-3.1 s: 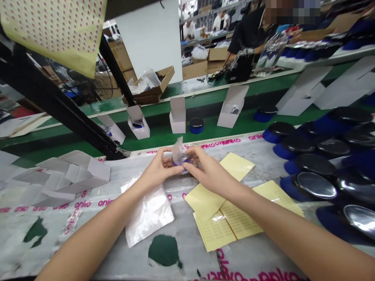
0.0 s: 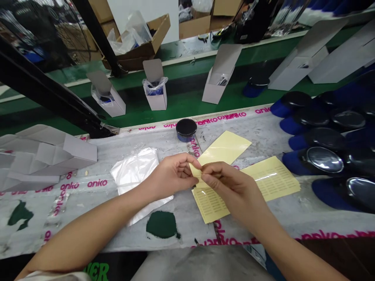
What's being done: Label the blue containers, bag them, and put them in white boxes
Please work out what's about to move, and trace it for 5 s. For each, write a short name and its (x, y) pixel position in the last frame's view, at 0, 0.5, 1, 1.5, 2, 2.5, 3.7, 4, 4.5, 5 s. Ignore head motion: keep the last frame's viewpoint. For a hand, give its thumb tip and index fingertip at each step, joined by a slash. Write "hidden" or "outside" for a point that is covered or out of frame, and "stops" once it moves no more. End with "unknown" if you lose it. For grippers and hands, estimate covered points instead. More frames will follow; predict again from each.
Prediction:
blue container with black lid: (186, 130) (185, 134) (184, 153) (185, 154) (187, 156) (187, 145) stops
clear plastic bag: hidden hidden hidden hidden hidden (138, 174) (188, 173) (223, 186) (214, 185) (192, 151)
yellow label sheet: (220, 154) (191, 166) (188, 168) stops
left hand: (202, 183)/(201, 171) (176, 161)/(169, 167) (190, 161)/(192, 143) (191, 163)/(194, 144) (191, 166)/(194, 144) (126, 162)/(124, 163) (179, 151)/(176, 149) (171, 173)/(168, 168) (184, 168)/(172, 170) (178, 142)/(172, 147)
right hand: (205, 174)/(204, 180) (185, 144)/(180, 116) (192, 163)/(191, 157) (194, 157)/(192, 161) (194, 151)/(199, 145) (164, 198)/(149, 194) (188, 151)/(177, 151) (215, 169)/(230, 180) (218, 167)/(220, 160) (206, 155)/(203, 147)

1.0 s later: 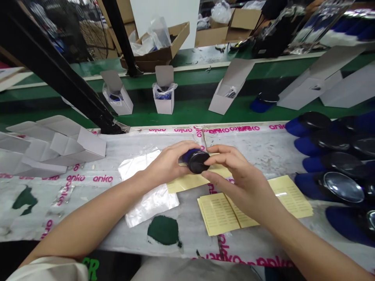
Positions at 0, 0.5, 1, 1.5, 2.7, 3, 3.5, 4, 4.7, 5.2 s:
blue container with black lid: (196, 160) (197, 161) (198, 163) (199, 152) (199, 152) (199, 152) (199, 152) (199, 152) (201, 144) (196, 147)
clear plastic bag: hidden hidden hidden (143, 175) (214, 186) (248, 203) (239, 202) (212, 161) (212, 150) (200, 145)
left hand: (200, 169)/(204, 150) (201, 171)/(205, 151) (200, 174)/(205, 152) (135, 162)/(132, 161) (196, 158)/(192, 156) (186, 179)/(182, 174) (198, 176)/(184, 176) (189, 148)/(183, 152) (194, 157)/(197, 136) (197, 130)/(198, 153)
right hand: (204, 171)/(203, 165) (205, 165)/(203, 169) (206, 159)/(211, 154) (170, 203)/(155, 196) (205, 159)/(195, 158) (234, 182)/(246, 195) (235, 180)/(236, 173) (217, 164)/(214, 156) (215, 154)/(208, 144) (204, 143)/(197, 139)

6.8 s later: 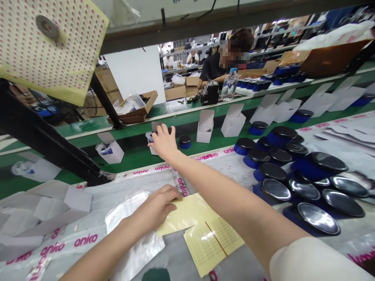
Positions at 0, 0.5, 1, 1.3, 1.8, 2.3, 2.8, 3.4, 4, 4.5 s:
blue container with black lid: (151, 139) (149, 145) (118, 156) stops
clear plastic bag: (150, 137) (147, 143) (116, 154) stops
blue container with black lid: (185, 141) (185, 141) (178, 147) (177, 151) (180, 178) (180, 178) (180, 178) (180, 178) (171, 192) (173, 195)
yellow label sheet: (187, 212) (201, 212) (206, 211) (203, 206) (192, 199) (208, 186) (206, 184) (206, 204) (216, 203) (216, 203)
left hand: (173, 205)/(183, 204) (187, 200)/(194, 203) (175, 221)/(178, 199) (171, 210)/(170, 200) (178, 202)/(174, 194) (179, 208)/(180, 194) (181, 209)/(179, 199) (182, 224)/(183, 210) (177, 204)/(173, 175) (177, 202)/(178, 184)
right hand: (148, 145)/(152, 139) (147, 150)/(147, 141) (173, 147)/(172, 141) (176, 154)/(172, 145) (181, 194)/(174, 180) (184, 203)/(180, 198) (187, 205)/(180, 212) (186, 195)/(189, 199) (178, 204)/(167, 186) (179, 197)/(179, 201)

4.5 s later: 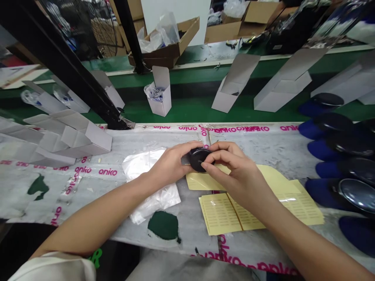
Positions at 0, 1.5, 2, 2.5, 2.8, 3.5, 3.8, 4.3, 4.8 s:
blue container with black lid: (199, 158) (203, 147) (211, 140) stops
clear plastic bag: hidden (149, 171) (136, 147) (213, 201) (204, 191) (207, 184) (198, 172) (228, 190) (209, 145)
left hand: (201, 166)/(208, 148) (147, 160)/(143, 155) (132, 126)/(133, 128) (209, 170)/(193, 159) (210, 162)/(200, 161) (201, 159)/(198, 160) (189, 150)/(184, 152) (208, 152)/(197, 158) (198, 127)/(193, 133)
right hand: (206, 162)/(206, 166) (194, 160)/(194, 137) (168, 219)/(154, 210) (203, 166)/(197, 162) (201, 162)/(199, 149) (213, 160)/(208, 164) (208, 162)/(204, 151) (225, 165)/(231, 169) (220, 142)/(217, 134)

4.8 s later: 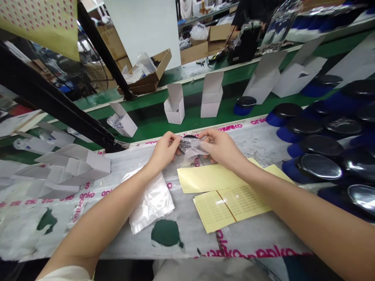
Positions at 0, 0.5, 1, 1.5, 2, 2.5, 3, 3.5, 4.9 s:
blue container with black lid: (190, 143) (190, 143) (190, 144) (188, 149) (178, 150) (156, 108) (152, 112) stops
clear plastic bag: (192, 151) (192, 145) (190, 142) (187, 146) (180, 152) (153, 108) (150, 110) stops
blue container with black lid: (245, 105) (245, 105) (245, 105) (245, 105) (245, 105) (245, 105) (221, 114) (207, 119) (191, 154)
left hand: (181, 137)/(178, 143) (181, 135)/(178, 141) (174, 146)/(177, 142) (186, 135)/(189, 145) (172, 142)/(172, 138) (170, 160)/(171, 157) (192, 186)/(194, 169) (177, 164)/(178, 162) (189, 181)/(187, 167)
right hand: (201, 146)/(198, 140) (193, 139)/(196, 139) (201, 143)/(200, 138) (189, 152)/(184, 134) (185, 158)/(179, 147) (158, 112)/(155, 102) (184, 95)/(187, 94) (202, 126)/(205, 112) (190, 176)/(187, 175)

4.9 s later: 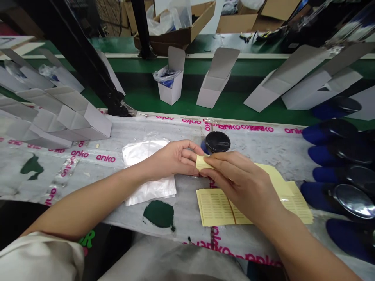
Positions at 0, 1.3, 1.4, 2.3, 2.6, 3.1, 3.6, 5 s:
blue container with black lid: (216, 143) (216, 143) (216, 143) (216, 143) (216, 143) (206, 150) (202, 154) (209, 143)
yellow label sheet: (240, 170) (242, 170) (242, 170) (244, 169) (242, 168) (226, 173) stops
left hand: (205, 172)/(204, 157) (205, 170)/(202, 158) (206, 169)/(202, 158) (203, 168)/(202, 160) (200, 170)/(203, 164) (199, 162)/(201, 134) (197, 162)/(205, 141) (163, 145)/(160, 135)
right hand: (206, 167)/(201, 165) (209, 166)/(205, 166) (209, 167)/(207, 169) (210, 167)/(205, 170) (211, 166)/(213, 173) (205, 158)/(208, 138) (208, 161)/(208, 167) (198, 153)/(208, 125)

